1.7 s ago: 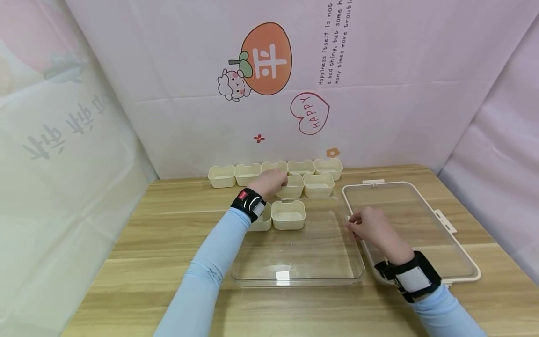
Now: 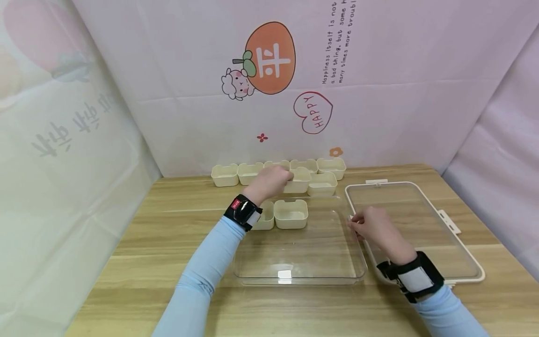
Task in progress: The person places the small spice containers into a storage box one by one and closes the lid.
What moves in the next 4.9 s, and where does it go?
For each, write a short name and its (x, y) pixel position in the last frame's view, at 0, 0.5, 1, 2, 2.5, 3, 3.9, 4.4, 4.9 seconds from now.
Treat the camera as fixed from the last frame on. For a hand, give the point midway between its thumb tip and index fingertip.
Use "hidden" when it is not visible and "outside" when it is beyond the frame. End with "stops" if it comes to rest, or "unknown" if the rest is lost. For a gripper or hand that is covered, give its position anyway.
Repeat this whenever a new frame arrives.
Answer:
small cream spice container: (296, 181) (304, 182) (312, 185) (324, 195) (328, 199) (331, 203) (331, 207) stops
left hand: (291, 182) (298, 186) (303, 189) (313, 198) (317, 201) (321, 205) (321, 207) (324, 211) (323, 213)

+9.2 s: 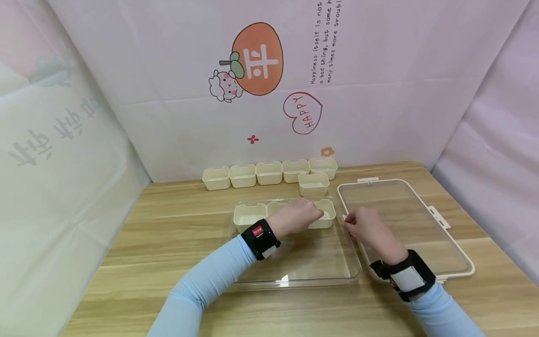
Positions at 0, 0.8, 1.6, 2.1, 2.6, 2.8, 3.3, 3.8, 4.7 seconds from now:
small cream spice container: (313, 185) (313, 185) (313, 185) (313, 185) (313, 185) (313, 185) (315, 185) (315, 185) (304, 180)
left hand: (317, 217) (314, 196) (312, 179) (307, 180) (306, 182) (306, 183) (306, 184) (306, 183) (294, 179)

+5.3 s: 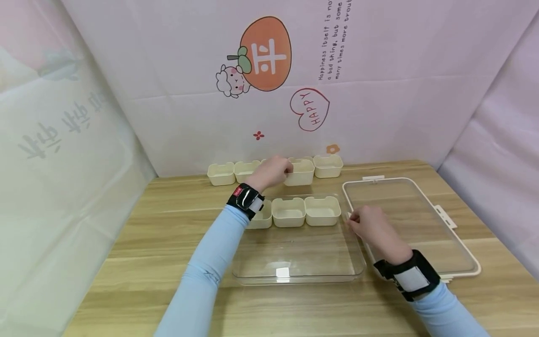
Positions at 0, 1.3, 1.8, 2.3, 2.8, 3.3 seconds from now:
small cream spice container: (300, 172) (288, 179) (280, 191) (278, 199) (274, 206) (270, 217)
left hand: (288, 175) (278, 184) (271, 197) (268, 205) (265, 213) (259, 225)

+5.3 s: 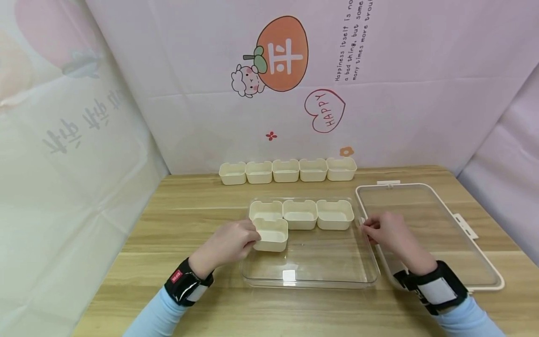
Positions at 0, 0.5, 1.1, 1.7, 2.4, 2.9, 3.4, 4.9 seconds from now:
left hand: (257, 243) (257, 243) (258, 244) (256, 244) (260, 247) (261, 246) (261, 246) (250, 187)

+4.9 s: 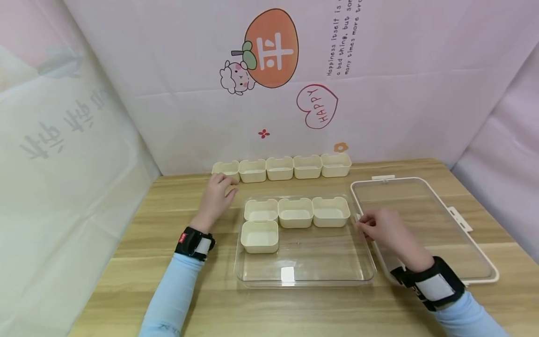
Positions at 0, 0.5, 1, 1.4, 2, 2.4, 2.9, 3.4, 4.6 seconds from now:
left hand: (243, 186) (239, 178) (235, 170) (231, 171) (226, 175) (226, 176) (226, 177) (227, 177) (232, 181)

